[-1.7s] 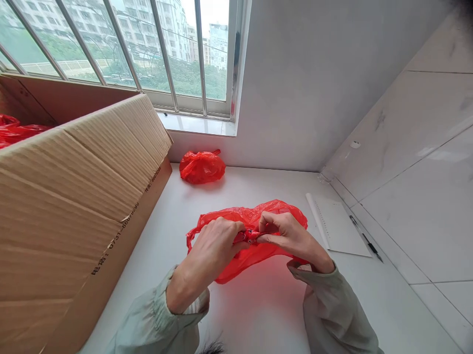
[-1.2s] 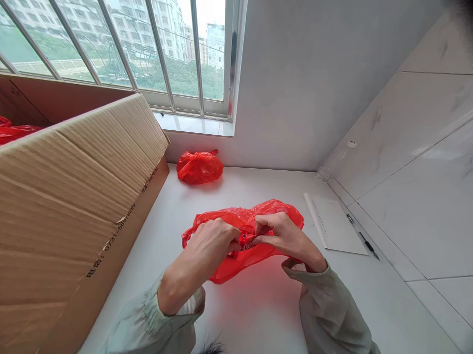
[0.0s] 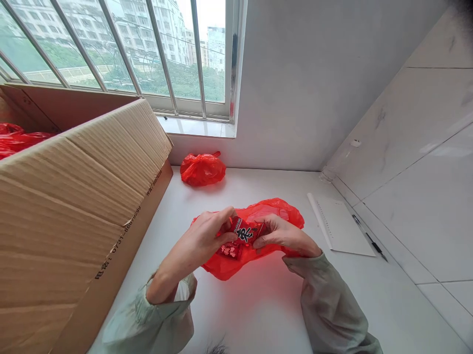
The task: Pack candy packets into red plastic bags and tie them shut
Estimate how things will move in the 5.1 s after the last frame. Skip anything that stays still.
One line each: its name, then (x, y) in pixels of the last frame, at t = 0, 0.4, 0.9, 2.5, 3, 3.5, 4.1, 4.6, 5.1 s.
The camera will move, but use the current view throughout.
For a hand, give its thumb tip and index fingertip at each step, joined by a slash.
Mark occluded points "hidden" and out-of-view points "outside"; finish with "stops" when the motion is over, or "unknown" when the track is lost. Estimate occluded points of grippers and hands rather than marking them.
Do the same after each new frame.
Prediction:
red candy packet with black characters: (246, 233) (246, 238) (242, 235) (254, 251) stops
left hand: (234, 233)/(231, 233) (235, 237)/(231, 240) (245, 225)/(238, 234) (214, 247)/(243, 232) (228, 243)/(241, 243) (255, 241)/(253, 244) (247, 239)/(243, 250) (241, 236)/(234, 248) (232, 227)/(235, 235)
right hand: (255, 249)/(245, 241) (251, 241)/(249, 243) (249, 234)/(244, 238) unknown

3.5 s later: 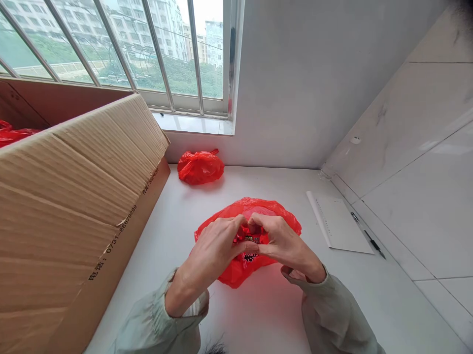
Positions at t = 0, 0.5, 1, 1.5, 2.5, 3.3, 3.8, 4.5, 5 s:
left hand: (253, 240)/(251, 243) (245, 239)/(241, 250) (239, 236)/(232, 248) (230, 226)/(233, 234) (210, 239)/(222, 242) (244, 236)/(240, 243) (241, 233)/(241, 239) (244, 221)/(238, 234) (243, 216)/(240, 228)
right hand: (248, 244)/(260, 240) (254, 242)/(253, 239) (251, 235)/(249, 235) (253, 226)/(252, 232) unknown

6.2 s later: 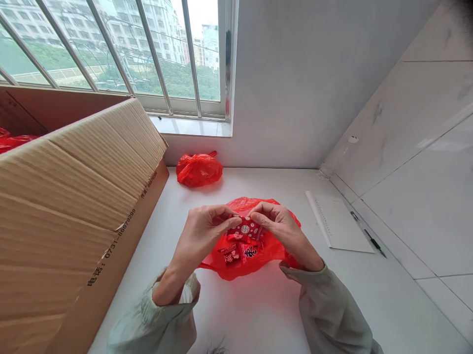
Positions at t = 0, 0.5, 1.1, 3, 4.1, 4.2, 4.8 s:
red candy packet with white dots: (246, 229) (247, 224) (252, 228) (241, 235) hidden hidden (236, 237)
red candy packet with round emblem: hidden hidden hidden hidden (244, 235) (245, 234) (247, 221)
left hand: (242, 218)/(240, 227) (243, 231)/(238, 228) (246, 229)/(243, 230) unknown
right hand: (250, 218)/(250, 223) (250, 234)/(245, 221) (254, 243)/(247, 228) (249, 236)/(244, 233) (252, 236)/(253, 239) (253, 234)/(254, 236) (258, 223)/(251, 225)

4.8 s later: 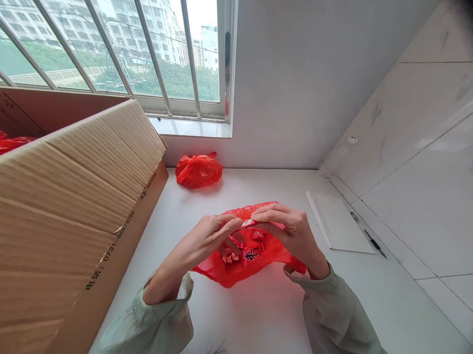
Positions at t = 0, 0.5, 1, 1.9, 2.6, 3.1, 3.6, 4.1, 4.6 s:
red candy packet with round emblem: (248, 223) (247, 232) (247, 234) (245, 231) (253, 239) (251, 237) hidden hidden hidden
red candy packet with cream label: (231, 258) (231, 258) (231, 258) (231, 258) (231, 258) (230, 255) (242, 240) (246, 237) (241, 234)
left hand: (245, 223)/(245, 239) (249, 232)/(247, 233) (250, 233)/(250, 238) (250, 230)/(249, 228) (226, 240)/(236, 245) (225, 244)/(224, 251) (237, 239)/(233, 243) (241, 239)/(235, 241) (241, 229)/(226, 239)
right hand: (258, 225)/(251, 227) (254, 233)/(249, 222) (253, 229)/(257, 233) (250, 244)/(250, 230) (260, 237)/(253, 238) (231, 257)/(225, 260) (243, 235)/(242, 240) (247, 245)/(252, 243) (248, 240)/(246, 240)

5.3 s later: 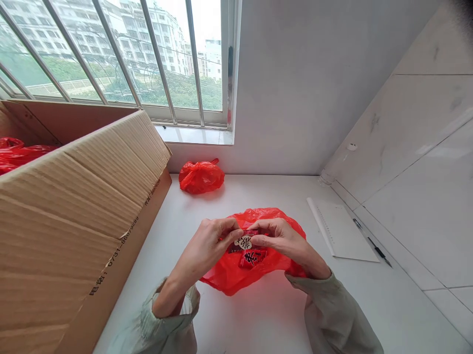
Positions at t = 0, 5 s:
red candy packet with cream label: (243, 242) (230, 261)
left hand: (244, 229)/(235, 247) (216, 267)/(234, 241)

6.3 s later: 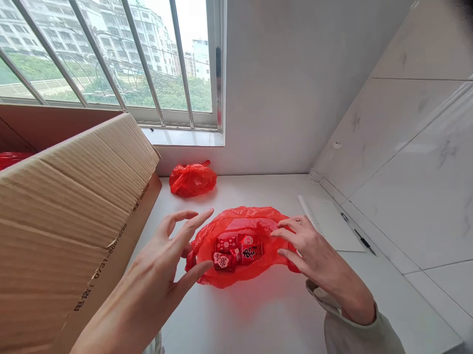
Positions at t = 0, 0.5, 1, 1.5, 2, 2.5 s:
open red plastic bag: (241, 247) (249, 255) (257, 275) (258, 280) (240, 283) hidden
left hand: (205, 254)/(209, 213) (208, 284)/(207, 241) (201, 288)/(200, 244) (177, 224)/(177, 211) outside/(180, 267) (243, 241)/(242, 272)
right hand: (280, 249)/(268, 241) (317, 253)/(296, 250) (317, 275)/(298, 277) (327, 221)/(317, 228) (337, 280)/(312, 256) (355, 236)/(350, 240)

